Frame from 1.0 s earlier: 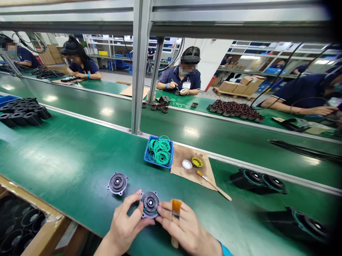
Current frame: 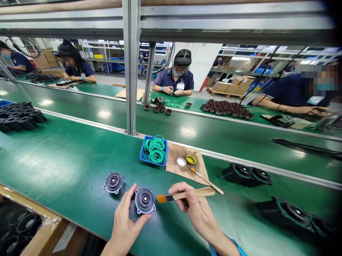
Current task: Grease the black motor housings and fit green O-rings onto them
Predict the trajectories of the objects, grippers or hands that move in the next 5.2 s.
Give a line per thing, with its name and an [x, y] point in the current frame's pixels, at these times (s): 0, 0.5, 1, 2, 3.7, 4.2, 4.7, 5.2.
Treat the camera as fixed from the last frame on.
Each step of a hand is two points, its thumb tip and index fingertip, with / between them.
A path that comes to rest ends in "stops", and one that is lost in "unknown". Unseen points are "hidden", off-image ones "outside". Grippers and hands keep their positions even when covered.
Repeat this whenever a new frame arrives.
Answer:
wooden-handled grease brush: [184, 195] [170, 198] [169, 188] [168, 197] [262, 203] [187, 157] [167, 143] [166, 174]
black motor housing: [145, 201] [145, 202] [146, 204] [151, 212] [236, 200] [260, 206] stops
black motor housing: [114, 183] [114, 183] [114, 183] [114, 183] hidden [138, 199] [143, 200] [146, 200]
green O-ring: [145, 200] [145, 201] [146, 204] [154, 212] [239, 199] [266, 204] stops
left hand: [146, 210]/[137, 186] [150, 211]/[139, 191] [152, 216]/[141, 193] [158, 218]/[148, 203] unknown
right hand: [186, 188]/[168, 191] [163, 191]/[164, 203] [160, 185]/[162, 200] [156, 197]/[158, 207] [230, 200]/[245, 205] [177, 159]/[181, 163] [164, 144]/[164, 149] [151, 177]/[163, 179]

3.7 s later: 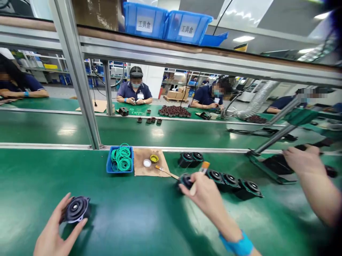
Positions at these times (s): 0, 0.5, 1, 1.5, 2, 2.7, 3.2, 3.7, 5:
wooden-handled grease brush: [199, 178] [148, 159] [131, 151] [130, 180] [128, 202] [133, 206] [136, 224] [146, 196] [136, 196]
black motor housing: [185, 183] [202, 181] stops
black motor housing: hidden [109, 218] [114, 217] [116, 215] [113, 216] [114, 216] [114, 216] [115, 216] [117, 225]
green O-ring: [187, 181] [204, 179] stops
green O-ring: hidden hidden hidden [115, 204] [113, 214] [113, 215] [114, 215] [114, 215] [118, 225]
right hand: [183, 184]/[191, 185] [141, 163]/[144, 166] [129, 152]/[129, 158] [117, 189]/[127, 186] [113, 227]/[120, 213] [120, 220]/[126, 218] [129, 231]/[128, 237] [139, 198]/[127, 198] [126, 199]/[130, 218]

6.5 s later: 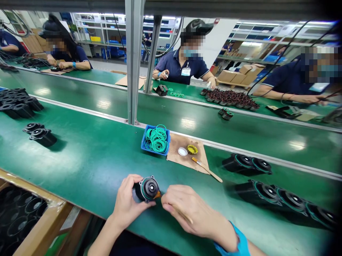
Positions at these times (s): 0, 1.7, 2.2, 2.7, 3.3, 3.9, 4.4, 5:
wooden-handled grease brush: [174, 207] hidden hidden [215, 151] [167, 132] [164, 181] [170, 191] [176, 213]
black motor housing: [148, 189] [308, 167] hidden hidden hidden [291, 179] [291, 179] hidden
black motor housing: [43, 137] [43, 137] [43, 137] [61, 142] [127, 178] [150, 196] stops
black motor housing: [33, 129] [33, 129] [33, 129] [52, 134] [115, 165] stops
green O-ring: [150, 188] hidden hidden hidden hidden [298, 178] [298, 178] hidden
right hand: [167, 203]/[166, 212] [308, 150]/[329, 152] unknown

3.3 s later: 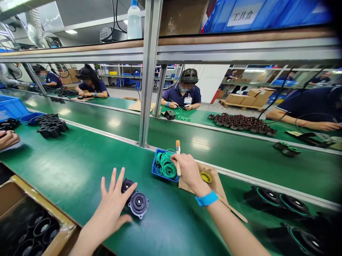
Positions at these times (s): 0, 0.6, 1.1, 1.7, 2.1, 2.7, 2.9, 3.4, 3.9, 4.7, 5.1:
wooden-handled grease brush: [178, 158] [178, 212] [184, 224] [193, 255] [203, 247] [196, 231] [193, 227] [196, 218] [202, 226] outside outside
black motor housing: [138, 204] [163, 229] [163, 231] [163, 230] [163, 231] [164, 232] [163, 232] [166, 238] [171, 245] [168, 237] [167, 237]
green O-ring: hidden [164, 227] [164, 231] [163, 230] [163, 229] [164, 231] [163, 231] [167, 239] [174, 245] [172, 236] [170, 235]
left hand: [130, 215]/[138, 185] outside/[157, 207] [167, 251]/[161, 217] [159, 240]/[160, 239] [161, 241]/[157, 229] [173, 254]/[159, 219] [174, 255]/[159, 219] outside/[163, 223] outside/[166, 228] [178, 251]/[165, 225] outside/[164, 225]
right hand: [173, 157]/[171, 161] [161, 212]/[161, 217] [167, 249]/[173, 230] [182, 255]/[170, 251] [193, 243]/[180, 237] [188, 220]/[189, 234] [185, 219]/[187, 232] [185, 214]/[185, 230] [188, 223]/[189, 234] outside outside

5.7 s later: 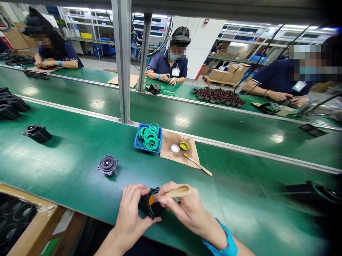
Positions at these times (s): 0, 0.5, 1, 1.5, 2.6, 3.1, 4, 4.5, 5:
wooden-handled grease brush: [170, 193] [197, 180] [189, 185] [200, 141] [194, 151] [205, 148] [193, 162] [189, 179] [173, 191]
black motor housing: [152, 203] [146, 200] [148, 200] [147, 194] [147, 195] [147, 196] [146, 196] [147, 200] [150, 203]
green O-ring: [155, 203] [146, 200] [148, 199] [147, 194] [147, 194] [147, 195] [146, 195] [150, 200] [152, 204]
left hand: [162, 215]/[149, 194] [154, 217]/[142, 190] [152, 210]/[142, 189] [148, 203]/[141, 185] [148, 203]/[141, 185] [148, 204]/[141, 185] [148, 203]/[141, 185] [154, 210]/[145, 188] [154, 211]/[148, 193]
right hand: [161, 196]/[160, 205] [189, 176]/[180, 182] [183, 179]/[170, 170] [200, 135]/[193, 146] [191, 150]/[185, 149] [202, 143]/[197, 147] [197, 165]/[187, 159] [191, 174]/[180, 175] [169, 187]/[164, 197]

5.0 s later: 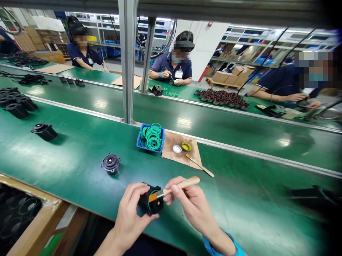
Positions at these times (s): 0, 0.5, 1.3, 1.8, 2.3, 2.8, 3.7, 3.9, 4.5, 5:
wooden-handled grease brush: [174, 188] [178, 182] [179, 222] [182, 213] [172, 187] [252, 164] [159, 126] [162, 126] [159, 154] [155, 175]
black motor housing: [152, 200] [149, 199] [147, 196] [148, 197] [154, 198] [239, 177] [274, 180] stops
black motor housing: [111, 164] [111, 164] [111, 164] [111, 164] [111, 164] [111, 164] [137, 183] stops
green O-ring: [154, 200] [152, 199] [148, 195] [148, 196] [157, 198] [205, 191] [282, 179] stops
green O-ring: hidden hidden hidden hidden hidden hidden hidden hidden [142, 172] [139, 184]
left hand: [156, 209]/[150, 191] [154, 209]/[146, 190] [153, 207]/[141, 188] [156, 211]/[142, 189] [152, 202]/[147, 193] unknown
right hand: [171, 184]/[165, 194] [174, 177]/[172, 187] [170, 214]/[167, 222] [174, 206]/[172, 215] [146, 212]/[162, 194] [238, 181]/[243, 176] [151, 130]/[154, 129] [153, 129]/[156, 131] [145, 159]/[157, 161] [142, 192]/[152, 185]

